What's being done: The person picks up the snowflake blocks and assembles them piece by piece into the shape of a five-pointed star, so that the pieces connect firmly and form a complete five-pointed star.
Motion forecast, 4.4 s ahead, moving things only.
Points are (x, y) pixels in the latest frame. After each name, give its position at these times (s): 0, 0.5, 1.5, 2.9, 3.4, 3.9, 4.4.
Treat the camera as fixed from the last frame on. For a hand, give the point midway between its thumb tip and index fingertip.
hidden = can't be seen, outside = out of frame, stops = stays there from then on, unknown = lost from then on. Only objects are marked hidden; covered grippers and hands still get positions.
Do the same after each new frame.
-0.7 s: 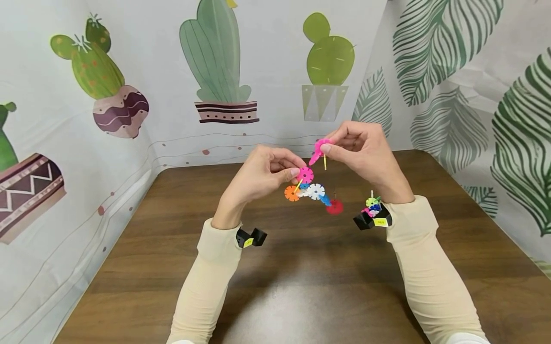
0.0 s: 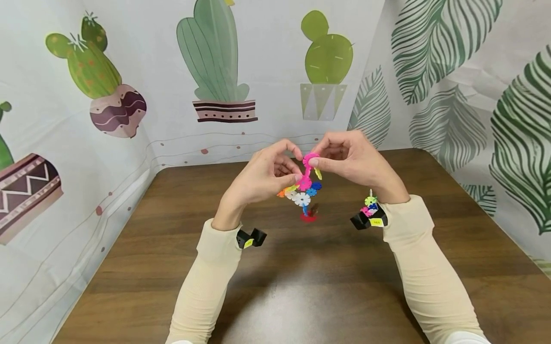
multicolored snowflake block chain: (304, 187) (302, 181) (307, 179) (310, 176) (312, 176) (307, 173) (298, 173)
left hand: (302, 171) (294, 162) (297, 159) (296, 150) (309, 160) (304, 159) (295, 156)
right hand: (313, 161) (319, 155) (322, 153) (311, 160) (310, 158) (318, 150) (342, 142)

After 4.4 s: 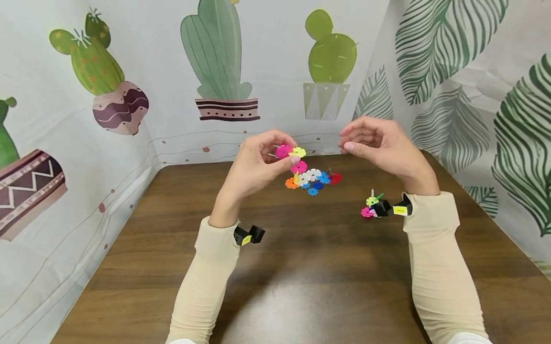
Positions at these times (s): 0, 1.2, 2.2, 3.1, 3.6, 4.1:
light blue snowflake block: (313, 191) (313, 191) (318, 194) (321, 167) (326, 153) (325, 150)
right hand: (345, 142) (317, 179) (313, 190) (317, 165) (321, 152) (318, 146)

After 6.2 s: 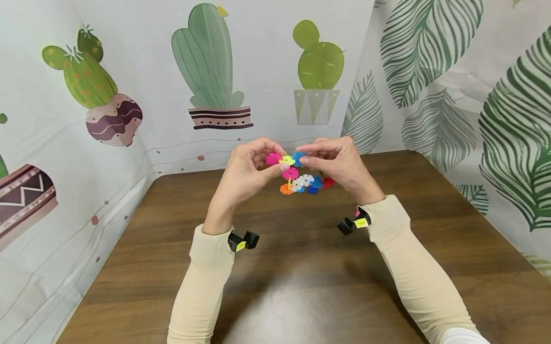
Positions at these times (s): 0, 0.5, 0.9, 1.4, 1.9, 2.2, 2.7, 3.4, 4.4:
multicolored snowflake block chain: (293, 176) (293, 176) (296, 176) (297, 178) (299, 175) (298, 174) (297, 181) (286, 181) (282, 182)
light blue snowflake block: (299, 160) (298, 161) (301, 161) (300, 162) (302, 158) (304, 158) (299, 163) (288, 163) (285, 164)
right hand: (301, 156) (301, 156) (303, 156) (303, 158) (306, 155) (307, 154) (303, 154) (309, 149) (322, 174)

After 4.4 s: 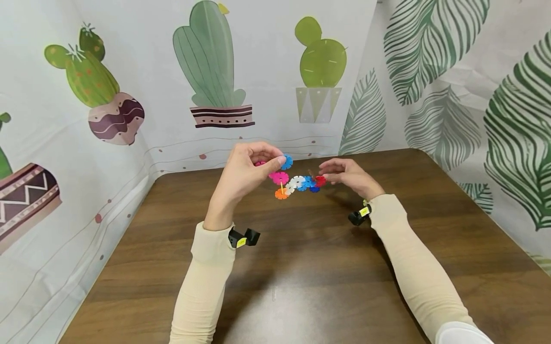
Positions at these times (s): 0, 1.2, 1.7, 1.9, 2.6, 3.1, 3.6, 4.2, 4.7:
light blue snowflake block: (287, 162) (289, 165) (290, 165) (289, 165) (290, 165) (292, 166) (294, 168) stops
lime, green and white snowflake block cluster: hidden (355, 193) (350, 185) (346, 176) (328, 162) (316, 149) (306, 149) (303, 154) (305, 154)
left hand: (286, 160) (289, 164) (289, 164) (289, 164) (289, 163) (290, 164) (291, 166) (292, 168) (296, 167)
right hand: (324, 173) (359, 193) (357, 184) (353, 175) (333, 156) (320, 149) (309, 153) (307, 155) (308, 144)

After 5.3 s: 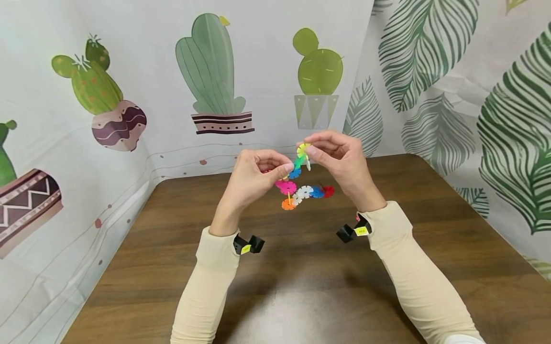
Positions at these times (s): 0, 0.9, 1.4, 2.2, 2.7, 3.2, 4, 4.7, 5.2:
light blue snowflake block: (294, 173) (295, 171) (293, 184) (283, 180) stops
lime, green and white snowflake block cluster: (302, 156) (294, 154) (289, 167) (276, 163) (271, 159) stops
dark blue snowflake block: (314, 194) (314, 194) (314, 194) (314, 194) (314, 194) (312, 193) (315, 195) (314, 187) (312, 166)
left hand: (293, 168) (290, 166) (300, 166) (284, 164) stops
right hand: (307, 146) (306, 153) (301, 165) (312, 146) (316, 171) (315, 187) (314, 194) (313, 187) (315, 165)

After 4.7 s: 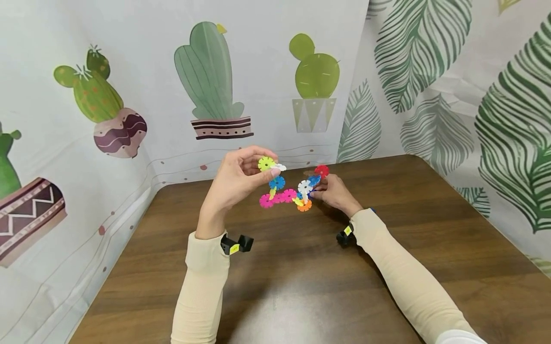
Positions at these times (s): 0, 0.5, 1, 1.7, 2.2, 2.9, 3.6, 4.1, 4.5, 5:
dark blue snowflake block: (312, 189) (308, 169) (306, 161) (303, 161) (294, 173) (291, 175) (292, 175) (294, 174) (287, 170) (287, 164)
right hand: (313, 189) (314, 167) (311, 157) (309, 156) (299, 167) (297, 169) (297, 167) (305, 160) (315, 162) (326, 152)

